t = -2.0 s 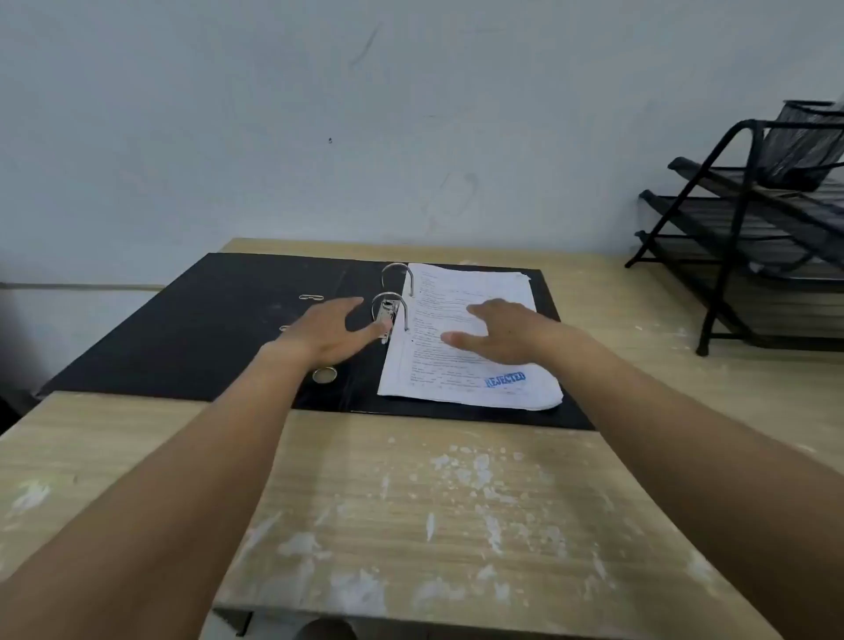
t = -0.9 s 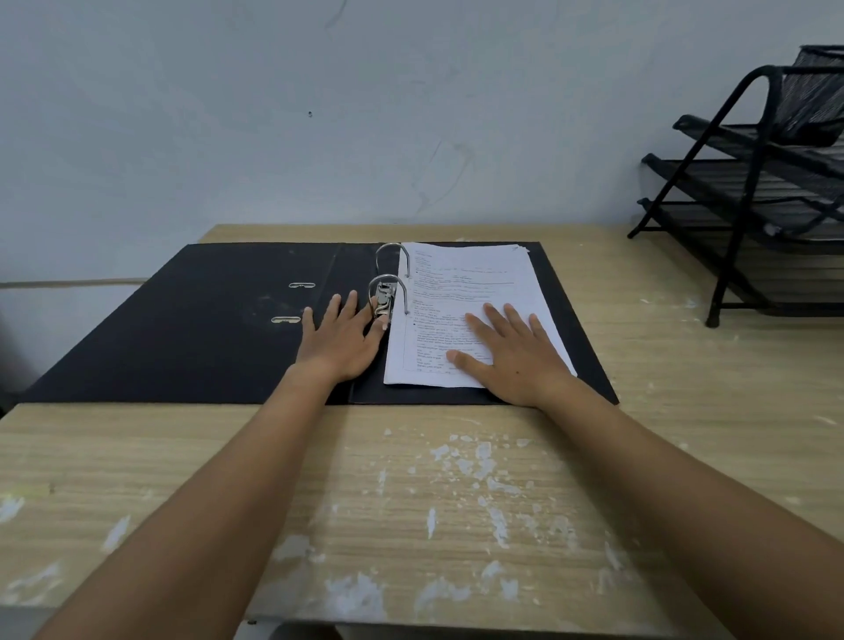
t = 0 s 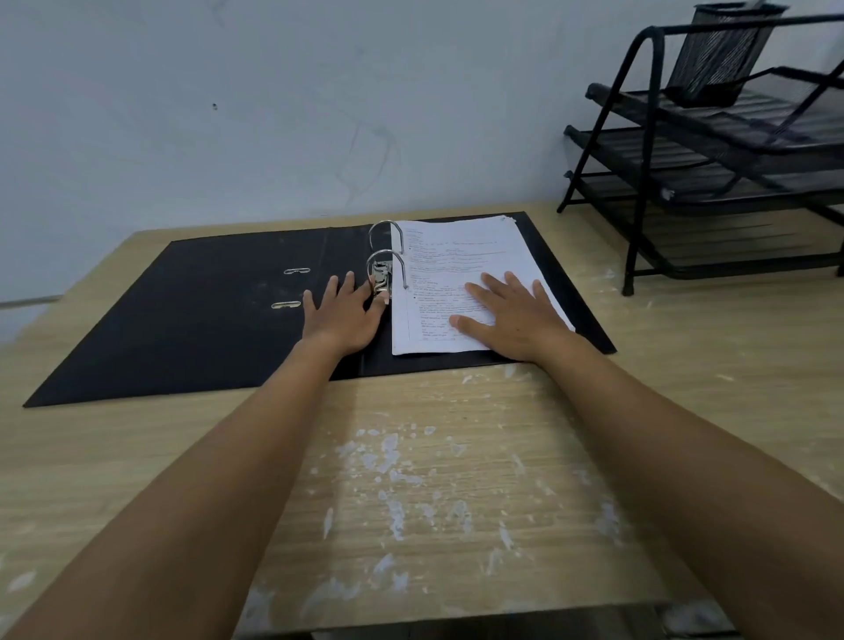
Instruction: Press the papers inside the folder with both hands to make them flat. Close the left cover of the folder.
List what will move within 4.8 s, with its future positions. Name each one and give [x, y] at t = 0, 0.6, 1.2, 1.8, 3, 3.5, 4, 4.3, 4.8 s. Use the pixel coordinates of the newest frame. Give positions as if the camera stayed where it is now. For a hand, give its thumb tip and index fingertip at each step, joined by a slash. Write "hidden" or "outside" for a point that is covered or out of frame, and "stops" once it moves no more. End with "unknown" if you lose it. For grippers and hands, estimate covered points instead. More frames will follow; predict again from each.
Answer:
black lever arch folder with papers: [359, 298] [372, 295] [388, 299] [376, 301] [370, 304] [372, 299] [372, 296] [376, 295] [381, 287]
left hand: [382, 294]/[371, 277] [389, 287]/[388, 268] [412, 296]/[402, 274] [370, 321]/[344, 292] [162, 373]/[111, 351] [102, 325]/[43, 306] [121, 311]/[112, 311] [128, 295]/[122, 297] [131, 234]/[133, 219]
right hand: [454, 320]/[468, 281] [469, 313]/[492, 277] [488, 316]/[510, 280] [446, 288]/[476, 254] [238, 392]/[275, 326] [246, 378]/[249, 322] [260, 353]/[255, 308] [286, 351]/[263, 302] [305, 353]/[295, 289]

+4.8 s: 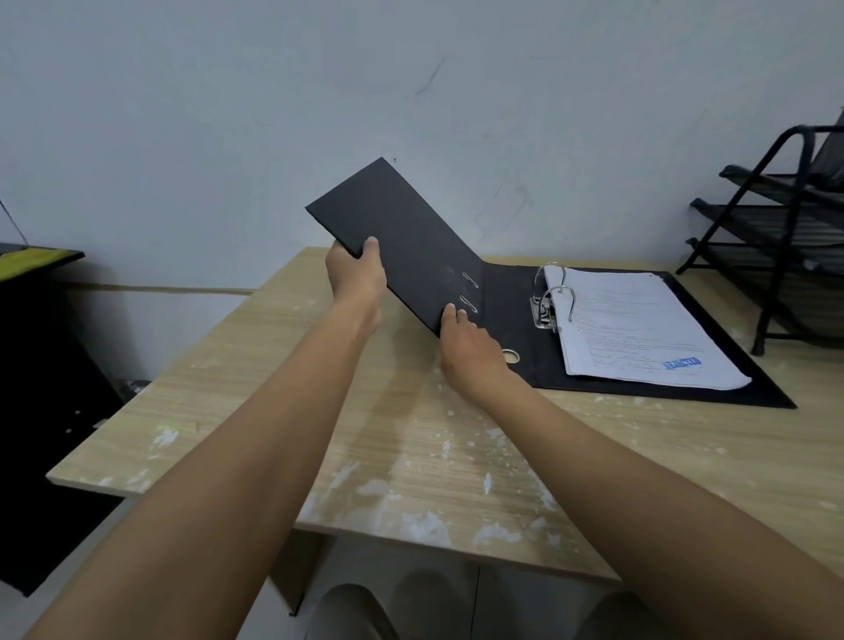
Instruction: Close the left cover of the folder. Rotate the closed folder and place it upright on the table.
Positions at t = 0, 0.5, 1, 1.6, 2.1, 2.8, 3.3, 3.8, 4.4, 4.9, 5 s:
black lever arch folder with papers: [530, 310] [554, 302] [578, 303] [583, 301] [599, 309] [623, 292] [629, 296] [635, 304] [638, 307] [644, 306] [646, 308]
left hand: [371, 243]/[374, 233] [439, 198]/[453, 186] [523, 218]/[542, 199] [525, 224]/[540, 203] [534, 287]/[537, 249] [585, 293]/[596, 244] [573, 317]/[594, 271] [553, 332]/[598, 293] [556, 338]/[606, 304] [550, 335]/[600, 301] [550, 338]/[598, 307]
right hand: [459, 354]/[457, 302] [484, 340]/[475, 314] [490, 331]/[502, 302] [507, 353]/[532, 314] [627, 332]/[640, 271] [681, 269]/[657, 219] [706, 273]/[679, 248] [737, 347]/[698, 294] [739, 355]/[692, 298] [743, 363]/[702, 298] [742, 371]/[701, 307]

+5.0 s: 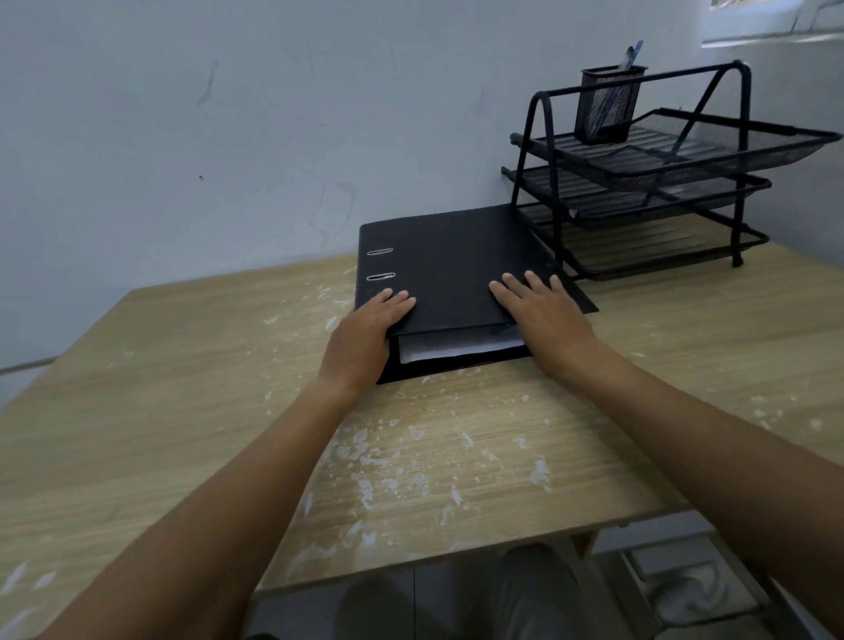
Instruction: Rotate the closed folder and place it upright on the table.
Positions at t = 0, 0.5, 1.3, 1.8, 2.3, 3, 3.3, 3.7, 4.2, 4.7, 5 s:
black lever arch folder with papers: [455, 281] [452, 289] [450, 300] [449, 299] [448, 299] [449, 301] [442, 303] [402, 330] [381, 357] stops
left hand: [370, 332]/[407, 291] [374, 331]/[415, 296] [382, 335]/[420, 300] [384, 338]/[401, 298] [414, 308]/[386, 276] [408, 289]/[386, 274] [398, 294]/[380, 276] [351, 320]/[334, 303] [322, 350]/[304, 330] [318, 320]/[294, 296] [326, 308]/[307, 284]
right hand: [539, 319]/[496, 270] [544, 331]/[496, 288] [544, 337]/[496, 300] [477, 348]/[492, 302] [466, 320]/[476, 299] [461, 297]/[472, 280] [453, 304]/[466, 285] [409, 331]/[430, 306] [389, 358]/[409, 325] [341, 358]/[378, 328] [275, 380]/[350, 331]

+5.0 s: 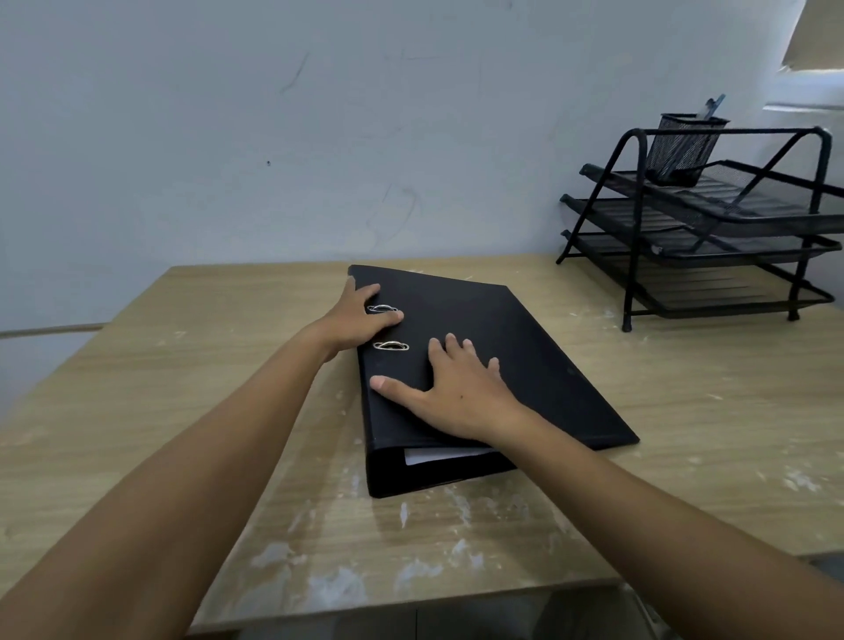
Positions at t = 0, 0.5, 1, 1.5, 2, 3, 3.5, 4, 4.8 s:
black lever arch folder with papers: [464, 369] [463, 370] [464, 368] [455, 347] [438, 328] [428, 319] [434, 321] [436, 323] [404, 250]
left hand: [403, 312]/[377, 285] [413, 295]/[375, 276] [410, 290]/[375, 275] [380, 294]/[336, 290] [366, 311]/[317, 317] [410, 382]/[395, 307] [427, 380]/[420, 304] [443, 375]/[432, 303] [423, 308]/[366, 248]
right hand: [375, 382]/[431, 339] [354, 399]/[410, 338] [361, 404]/[408, 338] [434, 398]/[436, 328] [462, 398]/[473, 324] [492, 359]/[504, 300] [522, 337]/[556, 312] [520, 325]/[549, 317] [434, 161]/[546, 110]

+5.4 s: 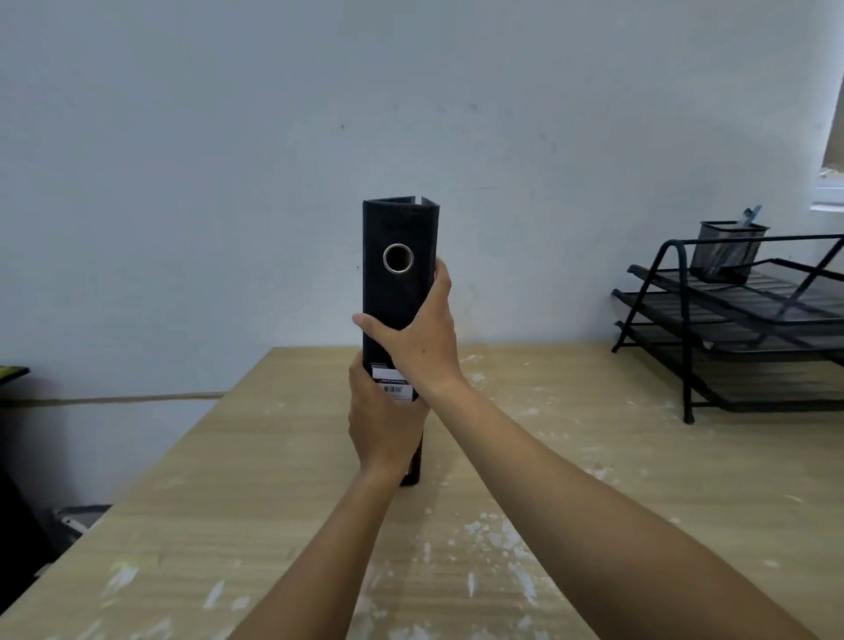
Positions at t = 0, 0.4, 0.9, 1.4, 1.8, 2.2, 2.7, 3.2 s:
black lever arch folder with papers: [398, 340] [376, 342] [377, 344] [294, 329] [251, 320] [244, 316] stops
left hand: [435, 376]/[375, 347] [425, 398]/[356, 358] [426, 414]/[358, 373] [341, 393]/[279, 354] [288, 379]/[237, 343] [283, 371]/[232, 341] stops
right hand: [355, 317]/[428, 256] [326, 307]/[408, 243] [333, 323]/[399, 255] [244, 303]/[310, 239] [203, 292]/[265, 240] [194, 297]/[252, 242] [205, 294]/[264, 250] [203, 297]/[261, 256]

